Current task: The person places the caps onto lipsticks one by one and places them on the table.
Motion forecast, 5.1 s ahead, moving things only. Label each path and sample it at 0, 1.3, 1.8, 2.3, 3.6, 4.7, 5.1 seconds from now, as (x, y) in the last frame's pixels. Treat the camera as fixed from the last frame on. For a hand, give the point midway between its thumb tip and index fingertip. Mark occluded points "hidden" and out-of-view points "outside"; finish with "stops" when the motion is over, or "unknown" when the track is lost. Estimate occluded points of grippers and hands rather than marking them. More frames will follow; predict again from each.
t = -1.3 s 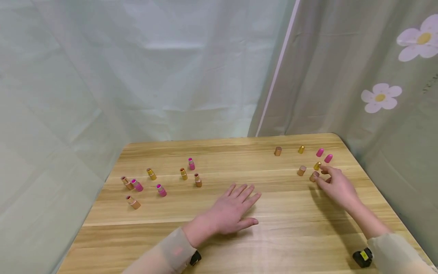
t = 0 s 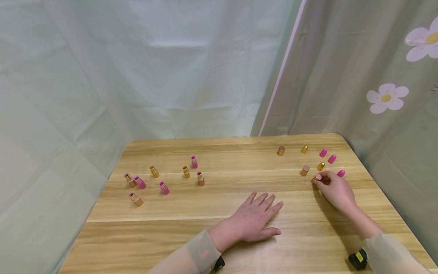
rose-gold lipstick cap: (317, 179) (303, 179) (289, 175) (277, 171) (277, 161) (259, 171) (254, 174)
rose-gold lipstick tube: (201, 179) (201, 179) (201, 179) (201, 178) (222, 173) (230, 173) (233, 175)
right hand: (310, 179) (299, 178) (283, 174) (272, 171) (271, 162) (251, 172) (247, 176)

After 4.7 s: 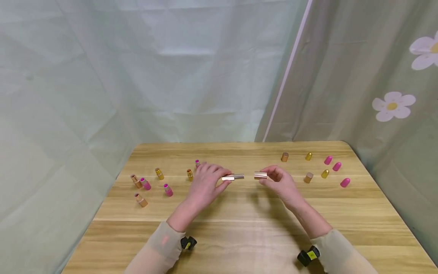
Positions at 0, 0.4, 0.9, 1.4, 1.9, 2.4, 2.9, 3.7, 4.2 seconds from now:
rose-gold lipstick cap: (261, 176) (255, 179) (253, 177) (251, 179) (249, 180) (249, 180) (252, 170) (260, 159) (260, 153)
rose-gold lipstick tube: (232, 177) (234, 179) (235, 180) (236, 180) (237, 181) (238, 181) (241, 175) (256, 166) (258, 160)
left hand: (223, 180) (225, 181) (227, 182) (230, 182) (231, 183) (232, 183) (235, 176) (232, 189) (230, 198)
right hand: (253, 177) (248, 181) (246, 178) (243, 179) (242, 179) (242, 180) (238, 176) (249, 166) (251, 158)

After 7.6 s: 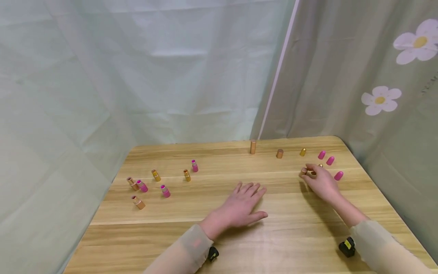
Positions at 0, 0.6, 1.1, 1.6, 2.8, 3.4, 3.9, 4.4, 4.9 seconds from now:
rose-gold lipstick cap: (303, 173) (300, 174) (295, 175) (289, 171) (279, 172) (281, 171) (284, 166) stops
right hand: (297, 169) (294, 174) (289, 174) (283, 169) (274, 171) (275, 169) stops

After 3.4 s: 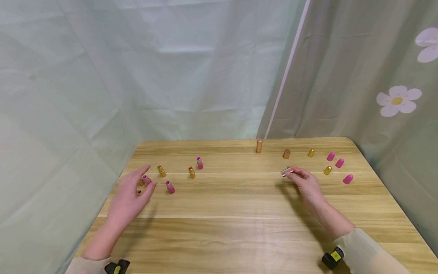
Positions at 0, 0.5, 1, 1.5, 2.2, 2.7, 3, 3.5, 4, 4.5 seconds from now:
rose-gold lipstick tube: (140, 193) (140, 193) (140, 193) (143, 197) (140, 193) (151, 181) (171, 179) (206, 180) (224, 178) (232, 177)
left hand: (145, 175) (130, 184) (134, 197) (136, 200) (134, 198) (144, 185) (164, 185) (198, 186) (213, 183) (222, 178)
right hand: (281, 170) (283, 168) (284, 168) (284, 169) (283, 170) (284, 170) (283, 170) (283, 171) (279, 171) (271, 172)

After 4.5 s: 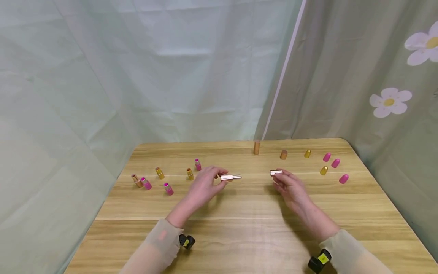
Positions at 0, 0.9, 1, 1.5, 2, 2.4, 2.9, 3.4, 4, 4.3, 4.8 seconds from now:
rose-gold lipstick cap: (276, 173) (259, 173) (259, 173) (255, 174) (253, 176) (253, 176) (251, 176) (250, 177) (247, 177) stops
rose-gold lipstick tube: (231, 177) (240, 175) (240, 176) (240, 176) (240, 177) (240, 177) (240, 178) (241, 182) (243, 183) (244, 184) (246, 186)
left hand: (220, 179) (232, 178) (232, 178) (233, 179) (233, 179) (234, 180) (234, 181) (235, 186) stops
right hand: (269, 173) (252, 174) (251, 174) (248, 175) (245, 176) (245, 176) (245, 177) (244, 177) (240, 178) (243, 179) (268, 182)

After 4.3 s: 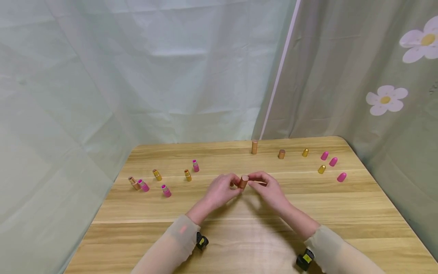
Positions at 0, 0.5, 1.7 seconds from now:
rose-gold lipstick cap: (244, 180) (246, 181) (240, 148)
rose-gold lipstick tube: (242, 185) (244, 186) (240, 153)
left hand: (235, 187) (236, 188) (232, 155)
right hand: (241, 180) (266, 182) (269, 190)

